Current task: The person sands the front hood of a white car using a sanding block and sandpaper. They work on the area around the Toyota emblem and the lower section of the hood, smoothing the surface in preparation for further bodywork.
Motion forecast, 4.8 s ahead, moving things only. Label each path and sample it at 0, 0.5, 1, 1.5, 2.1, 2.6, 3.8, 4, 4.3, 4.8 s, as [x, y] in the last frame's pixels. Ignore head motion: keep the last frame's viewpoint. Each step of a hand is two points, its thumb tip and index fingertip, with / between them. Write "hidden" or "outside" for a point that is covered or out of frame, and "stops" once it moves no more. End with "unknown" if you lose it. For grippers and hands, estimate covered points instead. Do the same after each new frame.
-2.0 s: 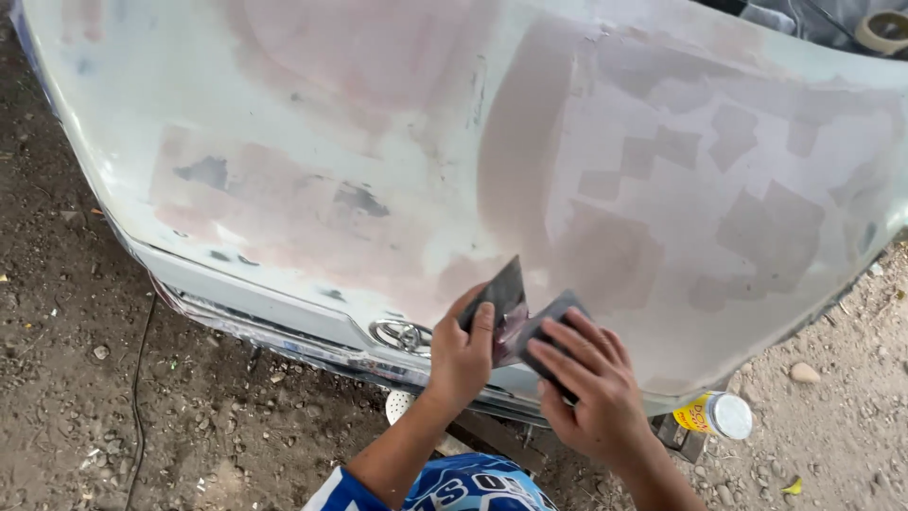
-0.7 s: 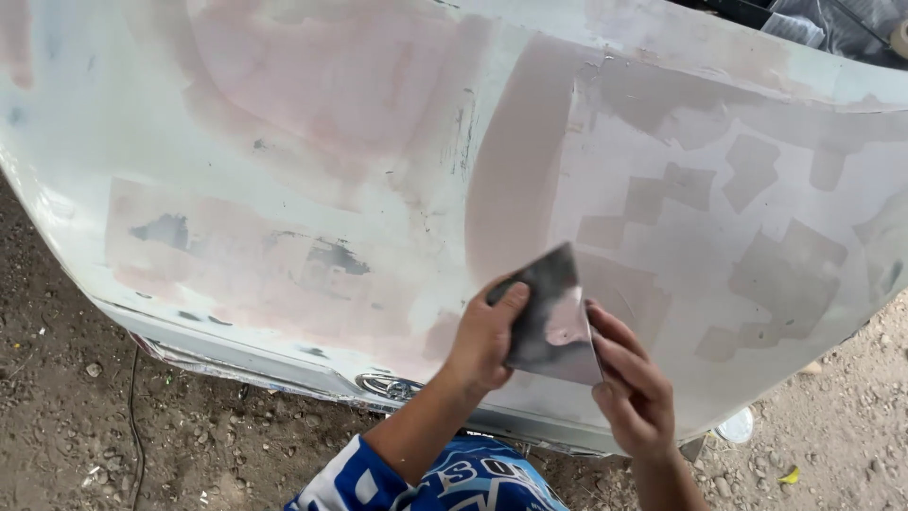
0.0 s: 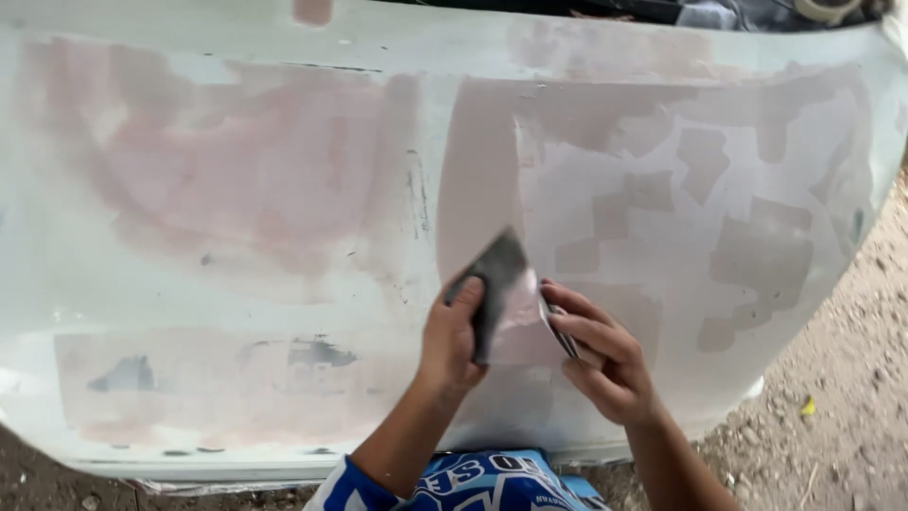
wide metal putty scraper loaded with pink filler: [502, 302] [501, 296] [524, 353] [549, 357] [549, 383] [540, 394] [449, 324] [436, 324] [447, 339] [448, 351]
small dark-handled metal putty spreader: [558, 325] [529, 328] [593, 409] [601, 392] [621, 437] [557, 421] [556, 400] [611, 370] [640, 181] [633, 64]
left hand: [479, 278]/[491, 261] [485, 308]/[490, 279] [497, 326]/[512, 313] [524, 360]/[527, 333] [518, 359]/[527, 339] [521, 415]/[526, 381] [408, 333]/[419, 309] [396, 317]/[410, 303] [411, 327]/[428, 315] [414, 341]/[426, 327]
right hand: [569, 361]/[552, 321] [516, 373]/[497, 343] [604, 434]/[590, 394] [588, 445]/[573, 411] [624, 472]/[610, 429] [554, 478]/[534, 449] [566, 441]/[557, 402] [637, 391]/[620, 344] [648, 200]/[645, 171] [645, 80]/[630, 59]

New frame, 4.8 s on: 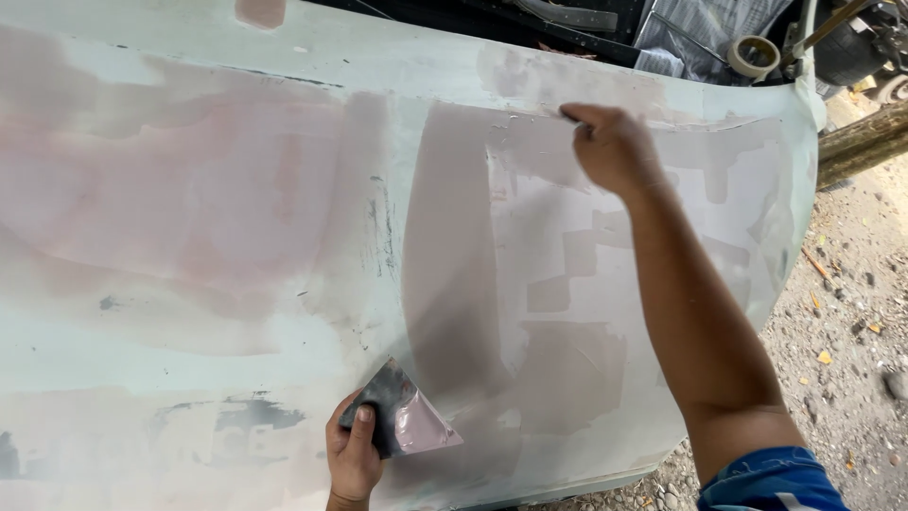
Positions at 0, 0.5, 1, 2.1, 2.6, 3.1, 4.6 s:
wide metal putty scraper loaded with pink filler: [402, 414] [404, 415] [406, 420] [403, 422] [394, 407] [446, 470] [416, 430]
small dark-handled metal putty spreader: [567, 115] [514, 147] [484, 148] [492, 203] [516, 322] [540, 509] [529, 453]
left hand: [363, 409]/[375, 390] [365, 411]/[375, 392] [369, 418]/[380, 397] [366, 421]/[376, 398] [362, 407]/[377, 384] [406, 454]/[421, 430] [374, 462]/[371, 429]
right hand: [581, 131]/[565, 110] [534, 161]/[518, 144] [513, 159]/[486, 147] [514, 220]/[487, 203] [539, 349]/[516, 320] outside/[519, 486] [551, 490]/[539, 455]

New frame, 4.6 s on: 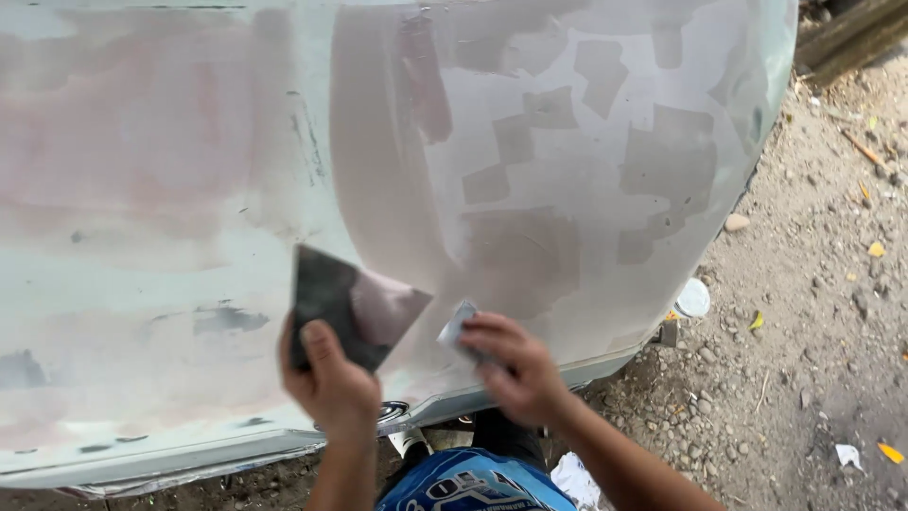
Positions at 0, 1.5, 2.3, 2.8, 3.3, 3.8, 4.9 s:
wide metal putty scraper loaded with pink filler: [350, 308] [341, 362] [331, 370] [385, 333] [435, 353] [419, 351] [435, 411]
small dark-handled metal putty spreader: [465, 332] [518, 120] [495, 89] [431, 328] [502, 360] [477, 420] [558, 504]
left hand: [306, 327]/[312, 309] [295, 359]/[311, 346] [289, 376]/[296, 364] [347, 324]/[358, 313] [412, 357]/[413, 332] [409, 372]/[411, 345] [402, 405]/[406, 389]
right hand: [486, 364]/[473, 333] [537, 135]/[513, 112] [519, 109]/[491, 88] [456, 351]/[431, 304] [488, 400]/[485, 355] [463, 479]/[449, 454] outside/[550, 500]

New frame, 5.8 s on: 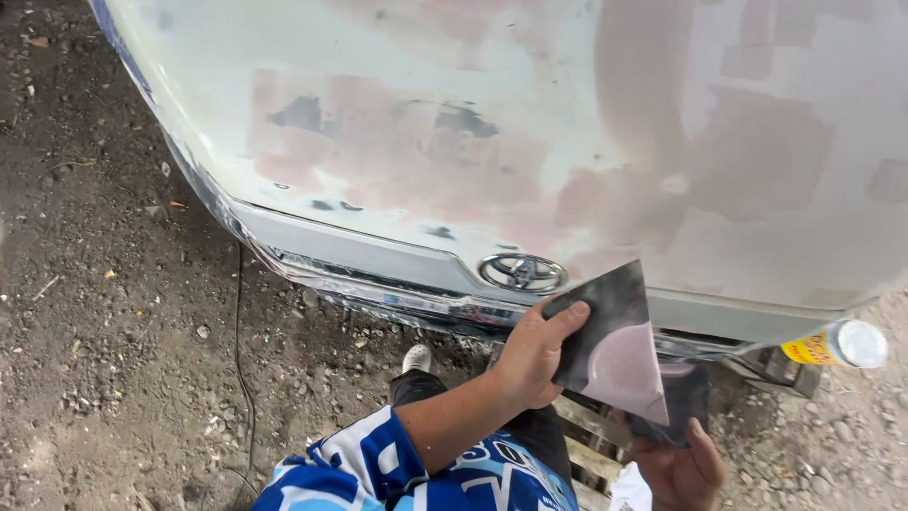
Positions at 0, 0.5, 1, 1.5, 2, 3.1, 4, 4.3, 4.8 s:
wide metal putty scraper loaded with pink filler: [610, 341] [421, 351] [287, 279] [282, 270] [277, 273] [269, 252] [284, 233] [242, 220] [208, 212]
small dark-handled metal putty spreader: [675, 403] [557, 364] [383, 234] [392, 255] [373, 220] [360, 235] [305, 280] [293, 273] [308, 201]
left hand: [583, 308]/[595, 299] [410, 318]/[428, 315] [269, 256]/[291, 251] [265, 246]/[284, 242] [259, 248]/[280, 246] [245, 230]/[265, 223] [254, 219]/[275, 211] [204, 217]/[218, 206] [172, 208]/[186, 199]
right hand: [698, 427]/[669, 379] [547, 386]/[575, 359] [373, 264]/[367, 229] [382, 276]/[379, 246] [362, 252]/[359, 213] [351, 263]/[345, 227] [284, 301]/[301, 275] [277, 293]/[284, 267] [284, 225]/[286, 196]

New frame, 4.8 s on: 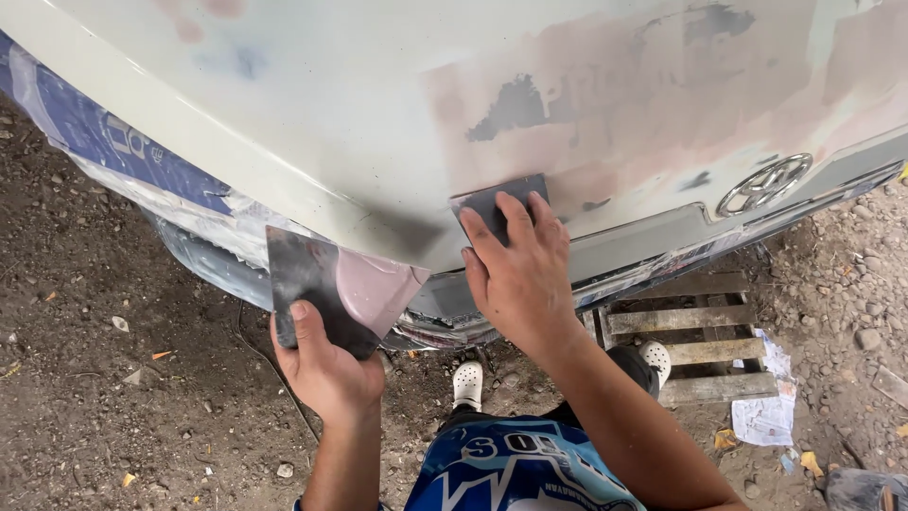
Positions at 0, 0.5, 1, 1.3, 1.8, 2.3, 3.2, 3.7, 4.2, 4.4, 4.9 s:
wide metal putty scraper loaded with pink filler: [340, 290] [335, 281] [357, 285] [360, 290] [356, 284] [378, 287] [386, 293] [393, 290] [388, 293] [384, 300] [415, 312]
small dark-handled metal putty spreader: [501, 207] [507, 247] [551, 203] [503, 188] [504, 248] [532, 145] [472, 66] [504, 174] [507, 259] [540, 224] [525, 64]
left hand: [294, 308]/[294, 288] [289, 295]/[287, 274] [313, 295]/[312, 275] [312, 300]/[311, 277] [309, 295]/[310, 272] [334, 293]/[343, 278] [346, 293]/[353, 273] [353, 292]/[359, 269] [348, 295]/[354, 276] [345, 300]/[352, 283] [376, 308]/[387, 286]
right hand: [470, 256]/[465, 214] [477, 290]/[473, 252] [518, 250]/[525, 208] [469, 235]/[473, 190] [473, 291]/[475, 250] [549, 168]/[535, 123] [508, 80]/[477, 60] [507, 228]/[486, 170] [505, 303]/[490, 256] [538, 260]/[525, 213] [545, 94]/[517, 62]

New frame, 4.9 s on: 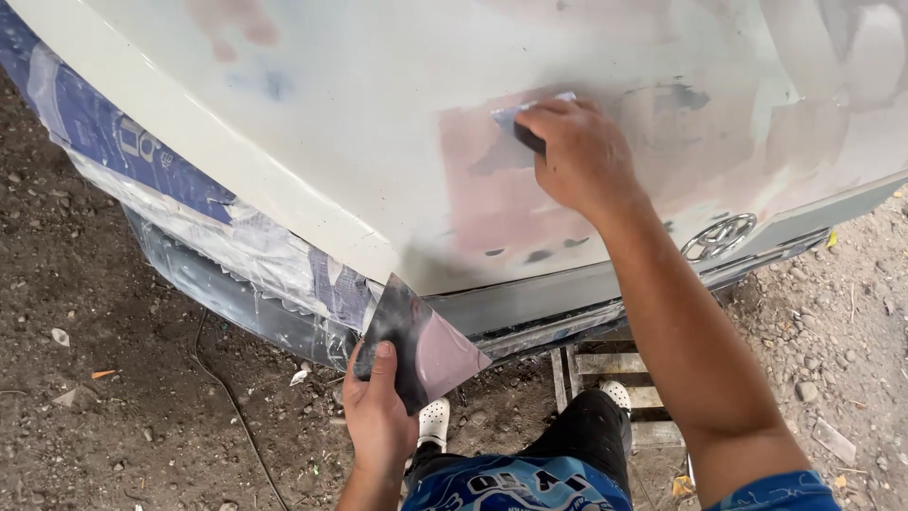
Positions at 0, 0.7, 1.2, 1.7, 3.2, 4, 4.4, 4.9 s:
wide metal putty scraper loaded with pink filler: [420, 348] [434, 315] [434, 296] [496, 315] [464, 287] [434, 296] [445, 291] [444, 297]
small dark-handled metal putty spreader: [529, 122] [544, 172] [548, 275] [588, 361] [590, 308] [629, 248] [623, 277] [647, 256]
left hand: [382, 344]/[392, 322] [398, 309]/[406, 290] [397, 290]/[403, 274] [466, 300]/[469, 281] [434, 302]/[431, 284] [401, 293]/[394, 271] [413, 285]/[405, 264] [413, 288]/[403, 271]
right hand: [546, 149]/[521, 119] [552, 208]/[531, 173] [544, 312]/[535, 273] [580, 377]/[572, 335] [566, 352]/[569, 320] [606, 281]/[613, 250] [602, 304]/[607, 274] [622, 282]/[629, 253]

